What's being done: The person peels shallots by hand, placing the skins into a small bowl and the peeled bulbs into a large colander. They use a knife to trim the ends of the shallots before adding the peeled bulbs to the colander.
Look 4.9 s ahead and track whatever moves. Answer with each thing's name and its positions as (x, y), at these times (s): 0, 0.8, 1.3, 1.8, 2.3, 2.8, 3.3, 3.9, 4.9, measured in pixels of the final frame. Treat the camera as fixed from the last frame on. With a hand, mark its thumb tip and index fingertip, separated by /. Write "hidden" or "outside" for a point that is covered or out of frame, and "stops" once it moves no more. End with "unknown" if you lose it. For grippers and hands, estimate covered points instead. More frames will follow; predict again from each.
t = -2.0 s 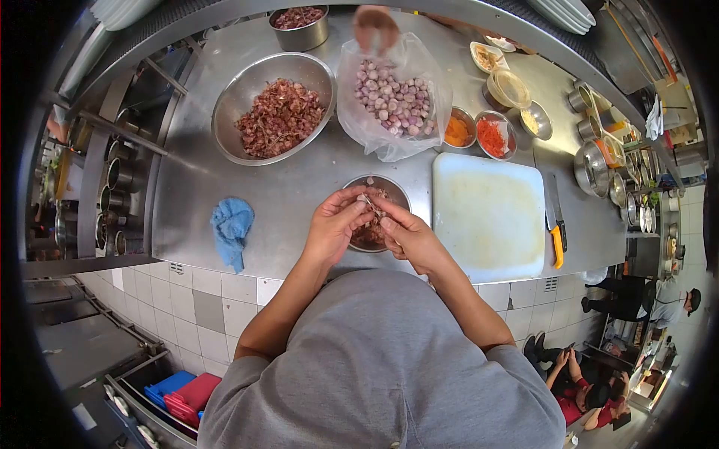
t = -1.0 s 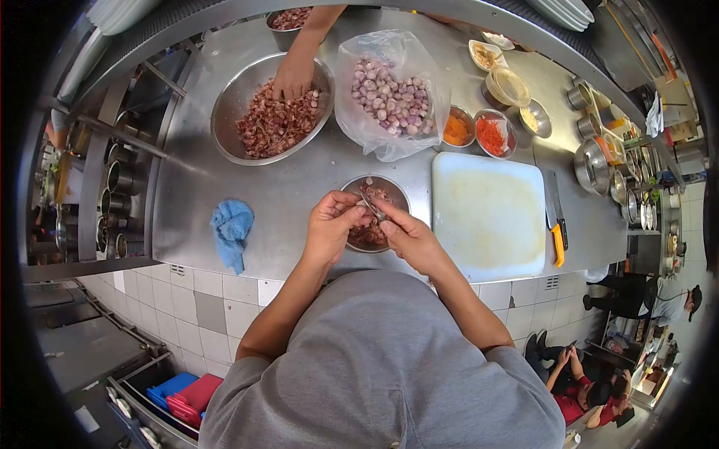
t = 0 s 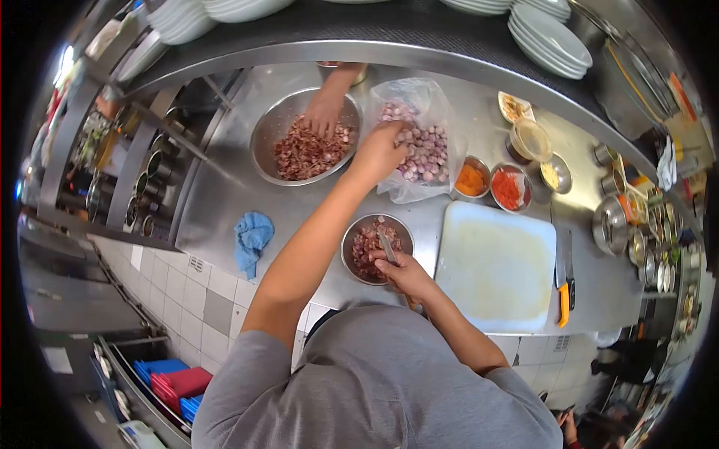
small paring knife with wooden handle: (390, 255) (398, 266) (390, 269) (387, 261) (384, 251) (381, 258) (388, 260) (387, 254) (398, 256)
left hand: (410, 146)/(405, 131) (306, 173)/(302, 144) (285, 139)/(284, 125) (311, 151)/(313, 135) (279, 131)/(278, 121) (307, 132)/(307, 131) (310, 135)/(312, 136) (307, 143)/(313, 141) (370, 268)/(385, 243)

